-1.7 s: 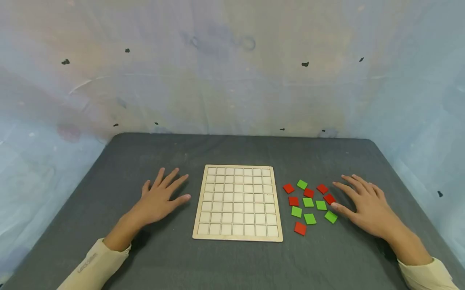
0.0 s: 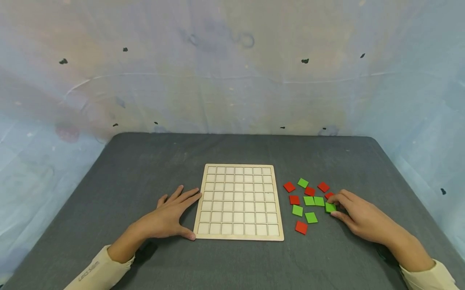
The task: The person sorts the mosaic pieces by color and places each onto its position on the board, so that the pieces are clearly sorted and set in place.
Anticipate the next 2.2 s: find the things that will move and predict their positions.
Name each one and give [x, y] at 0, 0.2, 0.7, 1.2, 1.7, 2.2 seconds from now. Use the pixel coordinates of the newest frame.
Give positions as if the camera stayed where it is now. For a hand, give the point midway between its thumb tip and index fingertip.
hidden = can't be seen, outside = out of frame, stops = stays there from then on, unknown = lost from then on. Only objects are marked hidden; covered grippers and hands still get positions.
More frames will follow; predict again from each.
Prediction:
green square tile: [331, 207] [331, 205] [326, 205] [323, 200] [313, 196] [304, 196]
right hand: [327, 212] [329, 208] [320, 207] [318, 203] [308, 197] [299, 199]

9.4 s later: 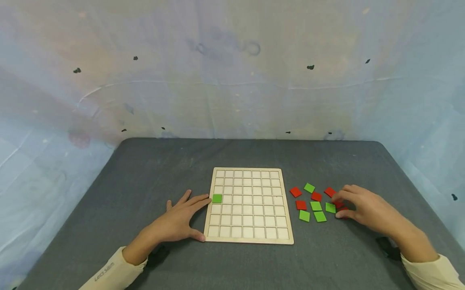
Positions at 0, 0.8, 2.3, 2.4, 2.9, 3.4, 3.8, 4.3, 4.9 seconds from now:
green square tile: [320, 217] [320, 218] [317, 213] [316, 213] [313, 212] [307, 209] [304, 208] [297, 207] [291, 207]
right hand: [331, 215] [318, 223] [314, 217] [314, 217] [310, 215] [304, 213] [300, 212] [294, 211] [287, 209]

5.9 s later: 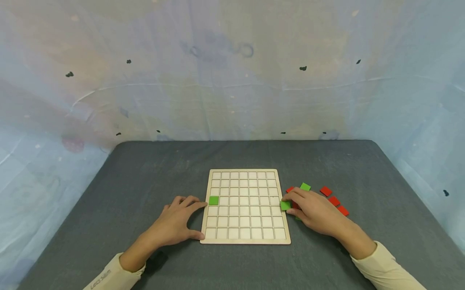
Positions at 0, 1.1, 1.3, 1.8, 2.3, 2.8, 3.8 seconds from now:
green square tile: [286, 205] [272, 206] [270, 206] [267, 203] [256, 195] [244, 190] [229, 193]
right hand: [282, 209] [269, 209] [266, 209] [264, 207] [253, 199] [241, 194] [225, 197]

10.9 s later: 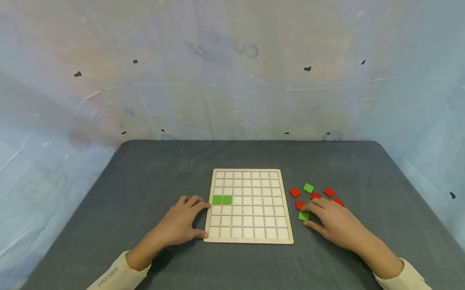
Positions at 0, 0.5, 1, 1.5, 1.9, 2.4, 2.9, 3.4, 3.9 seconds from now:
green square tile: [304, 216] [305, 216] [304, 216] [304, 217] [305, 219] [306, 216] [303, 217] [293, 215] [290, 211]
right hand: [299, 221] [301, 221] [301, 220] [301, 221] [301, 223] [302, 220] [300, 221] [290, 218] [285, 215]

